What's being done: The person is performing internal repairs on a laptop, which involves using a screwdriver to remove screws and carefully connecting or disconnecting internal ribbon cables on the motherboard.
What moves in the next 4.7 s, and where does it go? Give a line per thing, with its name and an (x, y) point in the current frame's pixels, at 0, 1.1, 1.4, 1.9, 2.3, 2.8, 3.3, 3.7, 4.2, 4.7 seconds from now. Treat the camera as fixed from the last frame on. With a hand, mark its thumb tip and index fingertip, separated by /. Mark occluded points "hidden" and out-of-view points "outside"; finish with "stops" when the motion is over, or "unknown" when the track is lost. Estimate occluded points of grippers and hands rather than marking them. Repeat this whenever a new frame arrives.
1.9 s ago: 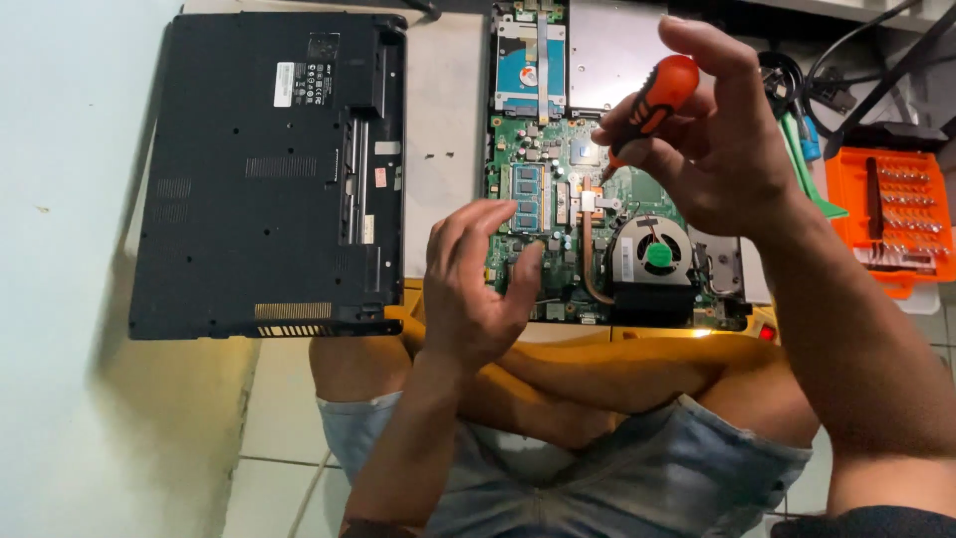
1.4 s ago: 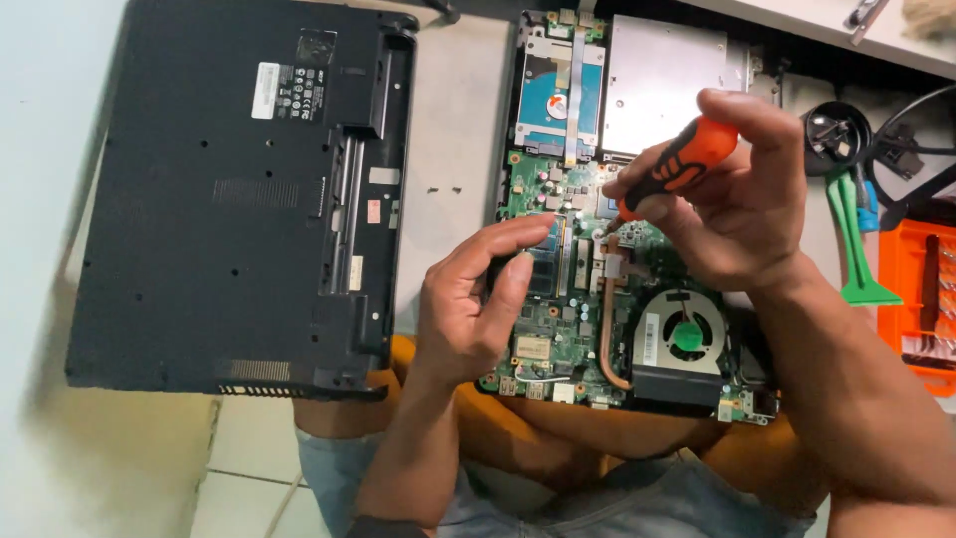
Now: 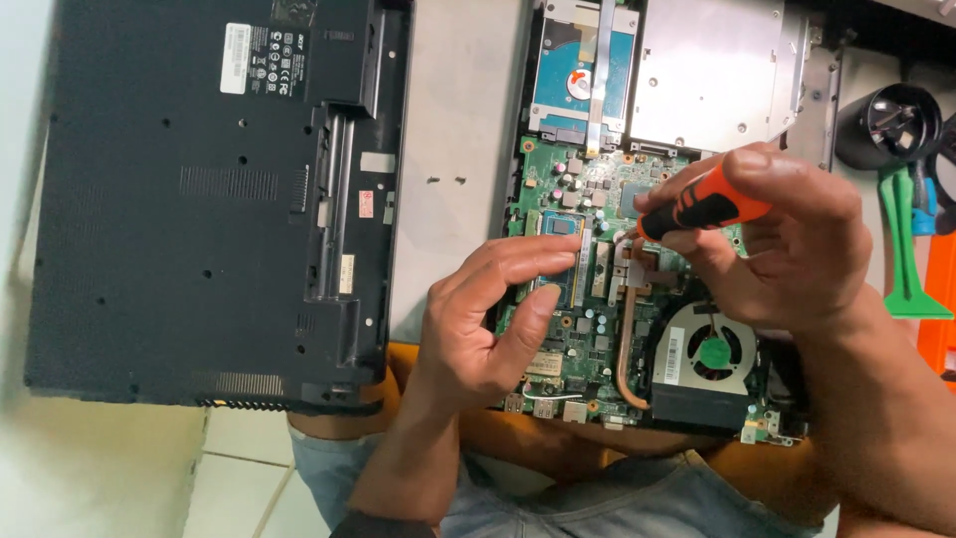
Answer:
orange and black screwdriver: (699, 203) (702, 258) (689, 263) (689, 320) (679, 327) (759, 249) (753, 272) (763, 294) (760, 291) (755, 312)
right hand: (681, 239)/(745, 169) (674, 293)/(754, 205) (664, 303)/(720, 218) (673, 349)/(697, 293) (654, 348)/(679, 319) (719, 281)/(788, 197) (716, 316)/(737, 218) (756, 322)/(760, 262) (741, 339)/(737, 248) (737, 344)/(733, 279)

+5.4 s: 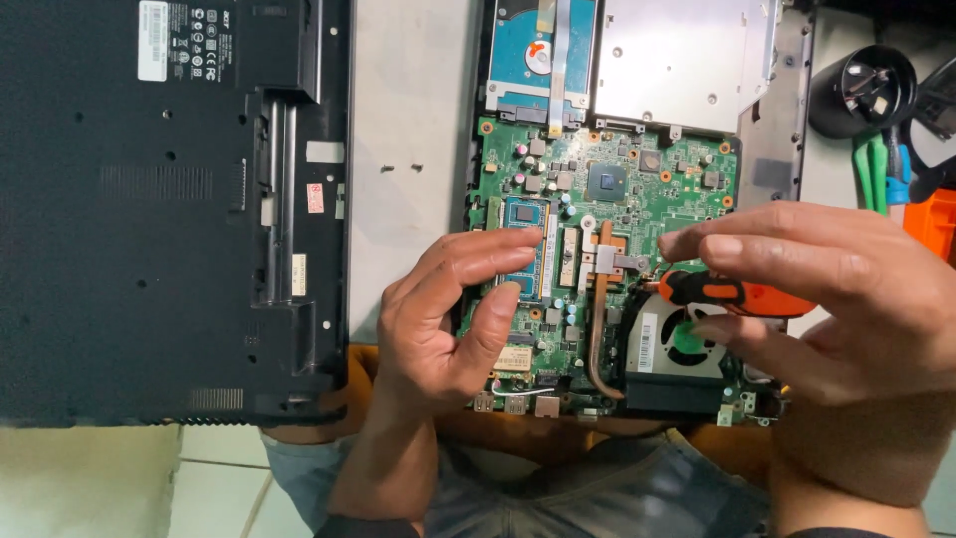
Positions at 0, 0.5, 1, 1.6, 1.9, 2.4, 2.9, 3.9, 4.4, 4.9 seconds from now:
orange and black screwdriver: (726, 293) (722, 295) (725, 283) (741, 292) (732, 287) (729, 288) (874, 206) (722, 444) (693, 421) (710, 434)
left hand: (514, 297)/(529, 260) (517, 298)/(528, 260) (517, 292)/(529, 262) (518, 300)/(532, 267) (519, 302)/(533, 266) (517, 314)/(537, 287) (518, 437)/(514, 412) (508, 420)/(535, 402) (514, 425)/(531, 409) (514, 433)/(539, 418)
right hand: (717, 326)/(717, 245) (728, 328)/(708, 275) (723, 317)/(702, 242) (726, 325)/(723, 275) (724, 324)/(709, 265) (716, 315)/(727, 239) (824, 251)/(815, 215) (684, 468)/(727, 397) (664, 448)/(699, 382) (670, 456)/(713, 390)

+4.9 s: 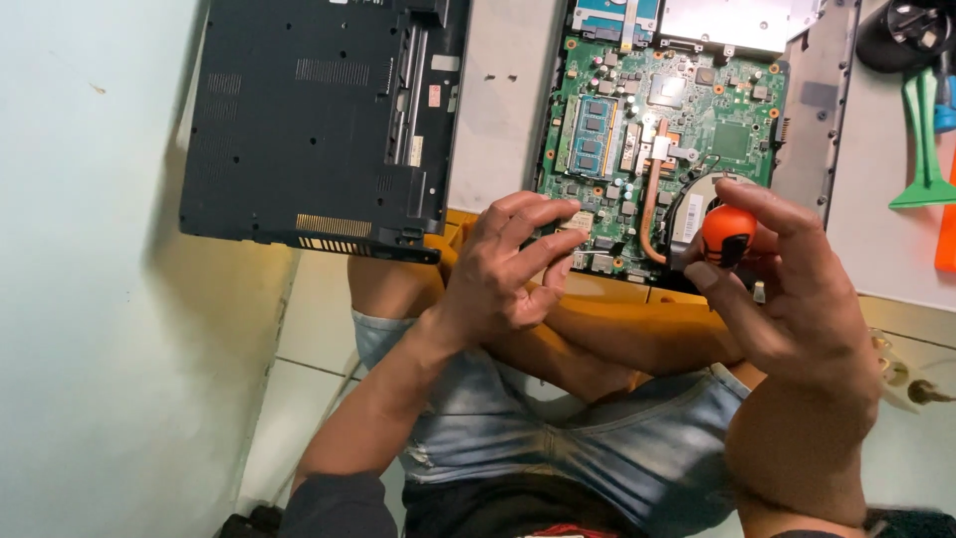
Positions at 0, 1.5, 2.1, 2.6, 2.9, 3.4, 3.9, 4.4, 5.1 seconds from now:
orange and black screwdriver: (726, 239) (715, 269) (715, 270) (712, 275) (707, 273) stops
left hand: (563, 262)/(583, 233) (564, 248)/(583, 231) (560, 257)/(578, 229) (563, 263)/(570, 232) (561, 264)/(569, 237) (554, 243)/(577, 237) (553, 249)/(576, 239) (547, 252)/(561, 234) (541, 256)/(564, 238)
right hand: (695, 280)/(724, 185) (692, 307)/(716, 222) (691, 308)/(716, 223) (691, 317)/(717, 229) (687, 315)/(711, 227) (687, 317)/(706, 230) stops

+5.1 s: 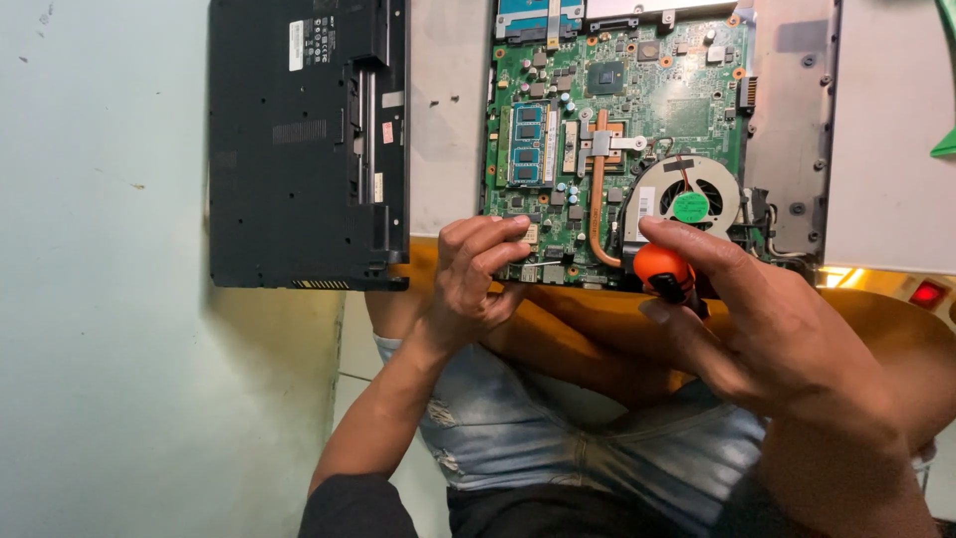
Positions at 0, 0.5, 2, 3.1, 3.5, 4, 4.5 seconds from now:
orange and black screwdriver: (665, 273) (663, 276) (603, 362) (606, 370) (589, 365) (585, 370) (595, 374)
left hand: (522, 265)/(525, 248) (528, 263)/(536, 249) (552, 286)/(532, 266) (553, 279)/(527, 268) stops
right hand: (652, 323)/(653, 223) (657, 325)/(655, 227) (599, 344)/(570, 288) (612, 342)/(592, 301) (605, 335)/(580, 297) stops

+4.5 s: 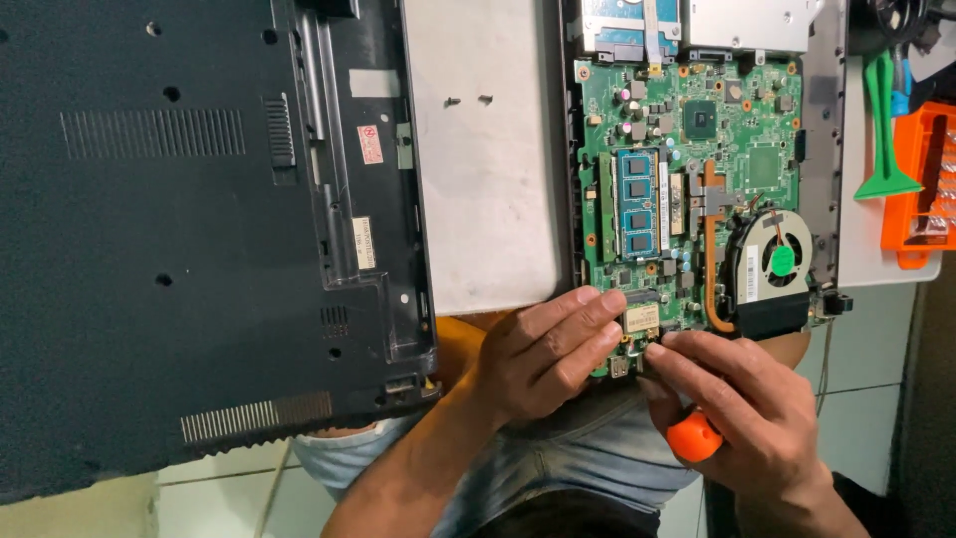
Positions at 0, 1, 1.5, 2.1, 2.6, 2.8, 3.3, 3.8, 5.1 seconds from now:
orange and black screwdriver: (695, 435) (707, 401) (647, 371) (695, 385) (872, 404) (906, 380) (773, 311) (730, 299) (740, 323)
left hand: (613, 332)/(612, 334) (617, 332)/(614, 328) (613, 329)/(616, 318) (607, 322)/(616, 317) (642, 332)/(666, 323) (620, 335)/(644, 321) (594, 332)/(626, 318) (605, 327)/(641, 314) (651, 336)/(685, 333)
right hand: (653, 383)/(653, 354) (669, 365)/(676, 340) (663, 363)/(660, 335) (696, 384)/(676, 335) (824, 423)/(856, 366) (867, 388)/(906, 339) (734, 337)/(805, 292) (708, 326)/(714, 280) (732, 353)/(737, 307)

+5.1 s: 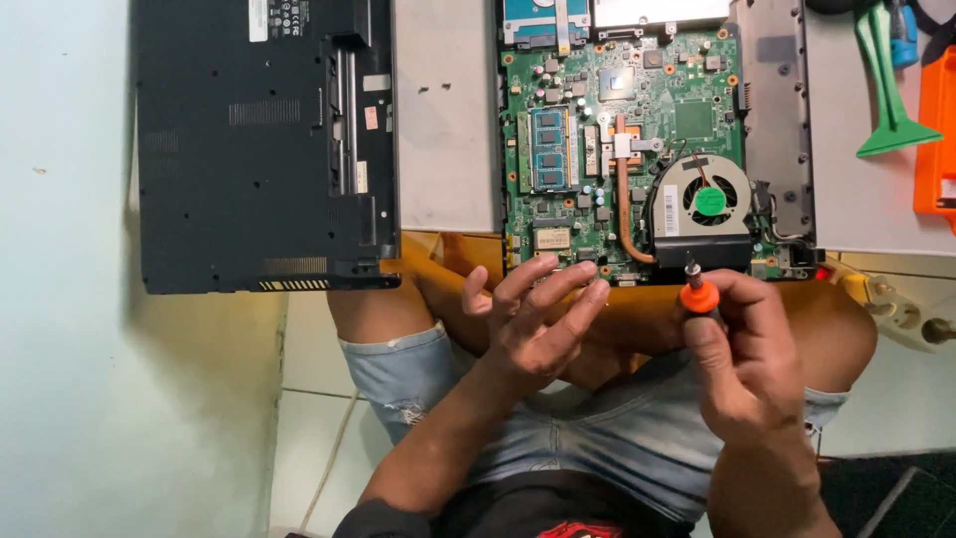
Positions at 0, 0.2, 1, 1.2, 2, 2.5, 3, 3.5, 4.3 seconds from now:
orange and black screwdriver: (699, 297) (678, 328) (719, 306) (800, 281) (872, 203) stops
left hand: (589, 292)/(607, 283) (597, 300)/(618, 292) (583, 279)/(572, 263) (592, 284)/(584, 275) (589, 285)/(577, 273) (569, 287)/(539, 253) (515, 249)/(544, 229) (509, 231)/(538, 220) (528, 238)/(539, 219)
right hand: (691, 325)/(699, 283) (632, 328)/(638, 305) (705, 331)/(728, 290) (778, 290)/(802, 255) outside outside (567, 284)/(572, 266) (581, 279)/(574, 270) (606, 286)/(603, 277)

